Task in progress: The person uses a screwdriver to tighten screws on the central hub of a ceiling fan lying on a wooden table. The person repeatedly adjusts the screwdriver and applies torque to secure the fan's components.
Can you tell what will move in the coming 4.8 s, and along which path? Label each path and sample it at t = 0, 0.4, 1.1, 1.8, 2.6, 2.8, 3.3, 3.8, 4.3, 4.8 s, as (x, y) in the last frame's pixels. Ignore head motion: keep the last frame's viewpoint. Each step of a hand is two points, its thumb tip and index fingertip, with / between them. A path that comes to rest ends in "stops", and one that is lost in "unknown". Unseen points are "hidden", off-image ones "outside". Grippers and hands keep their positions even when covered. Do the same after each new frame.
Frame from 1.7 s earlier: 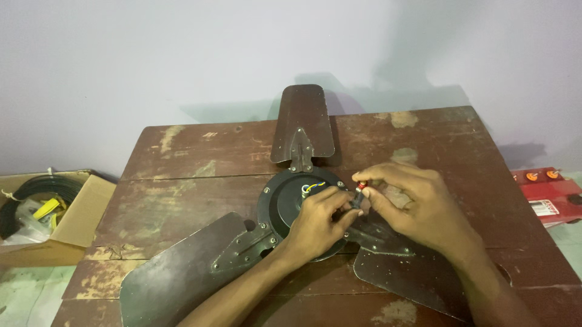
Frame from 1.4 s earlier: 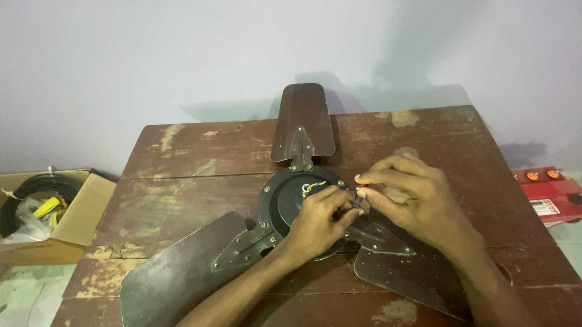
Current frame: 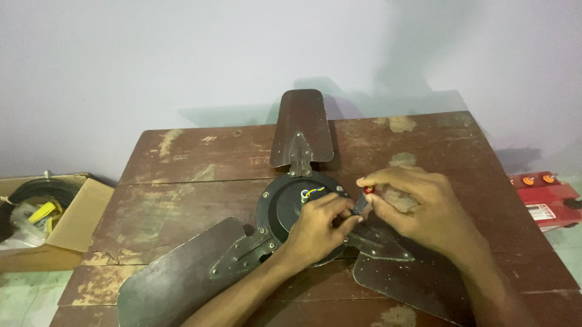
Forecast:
left hand: (361, 221)/(357, 204) (359, 222)/(356, 213) (357, 218)/(360, 203) (357, 219)/(360, 208) (356, 220)/(357, 207) (356, 222)/(356, 212) (355, 222)/(356, 216) (357, 221)/(357, 215) (357, 221)/(352, 217) (357, 220)/(354, 218)

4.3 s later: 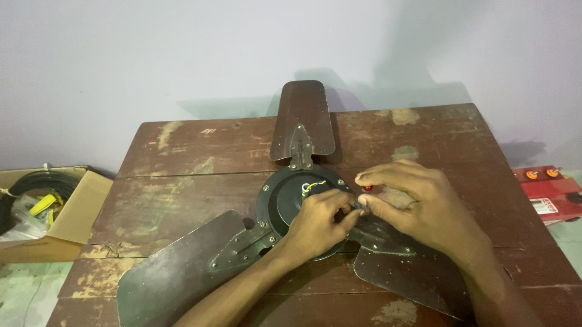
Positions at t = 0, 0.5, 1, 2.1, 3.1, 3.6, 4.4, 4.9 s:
gray screwdriver with red cap: (359, 203) (359, 203) (359, 202) (361, 197) (359, 200) (363, 195) (361, 192) (367, 189)
left hand: (357, 216)/(353, 211) (358, 215)/(354, 213) (357, 216)/(355, 214) (356, 216)/(355, 209) (359, 214)/(356, 206) (358, 215)/(359, 205) (370, 213)/(367, 184) (373, 199)/(372, 189)
right hand: (363, 202)/(360, 180) (365, 202)/(360, 184) (365, 203)/(359, 184) (369, 194)/(363, 177) (367, 195)/(362, 182) (377, 189)/(365, 177) stops

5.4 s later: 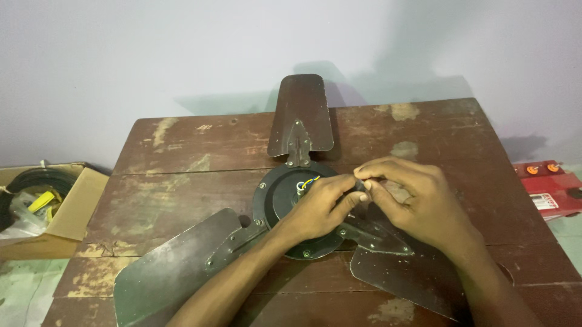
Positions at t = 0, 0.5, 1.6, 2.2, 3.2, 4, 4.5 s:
left hand: (364, 196)/(365, 192) (363, 198)/(365, 192) (363, 200)/(363, 195) (361, 193)/(355, 195) (364, 195)/(355, 201) stops
right hand: (370, 187)/(361, 173) (363, 190)/(356, 170) (363, 189)/(358, 170) (386, 170)/(374, 149) (359, 219)/(366, 214) (362, 211)/(361, 201) (368, 222)/(373, 223)

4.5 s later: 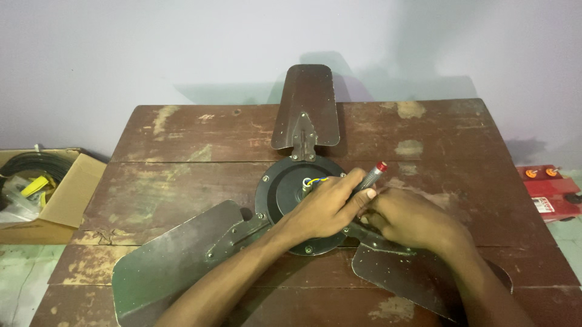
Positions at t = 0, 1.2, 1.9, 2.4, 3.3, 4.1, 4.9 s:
gray screwdriver with red cap: (369, 180) (365, 169) (362, 164) (365, 167) (371, 178) (371, 179) (372, 188)
left hand: (372, 192)/(359, 197) (368, 180)/(353, 182) (365, 176)/(351, 178) (369, 179)/(354, 181) (374, 190)/(358, 192) (374, 193)/(361, 195) (371, 203)/(361, 197)
right hand: (373, 221)/(377, 222) (378, 237)/(380, 240) (383, 254)/(374, 246) (379, 249)/(370, 241) (374, 211)/(372, 199) (370, 214)/(371, 210) (373, 222)/(367, 203)

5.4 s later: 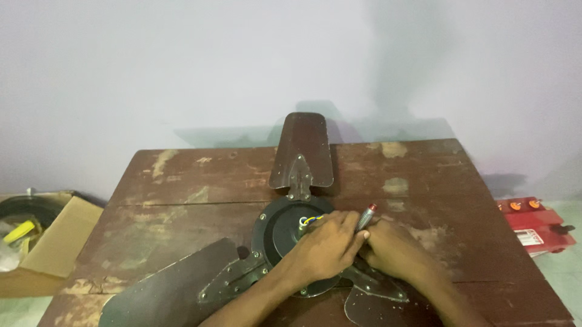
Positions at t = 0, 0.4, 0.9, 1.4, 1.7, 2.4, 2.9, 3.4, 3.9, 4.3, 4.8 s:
gray screwdriver with red cap: (364, 220) (364, 224) (355, 213) (356, 214) (358, 213) (364, 237) (364, 237) (364, 233) (360, 237) stops
left hand: (365, 234)/(353, 232) (366, 237)/(353, 235) (363, 227)/(357, 218) (362, 227)/(355, 196) (362, 228)/(357, 202) (362, 244)/(369, 230) (360, 245)/(365, 231) (359, 246)/(362, 228) (353, 257)/(354, 240) stops
right hand: (371, 254)/(365, 245) (373, 256)/(368, 247) (377, 247)/(374, 236) (375, 242)/(376, 235) (368, 224)/(365, 221) (375, 229)/(370, 217) (372, 232)/(369, 224) (372, 231)/(368, 222) (372, 234)/(366, 216) stops

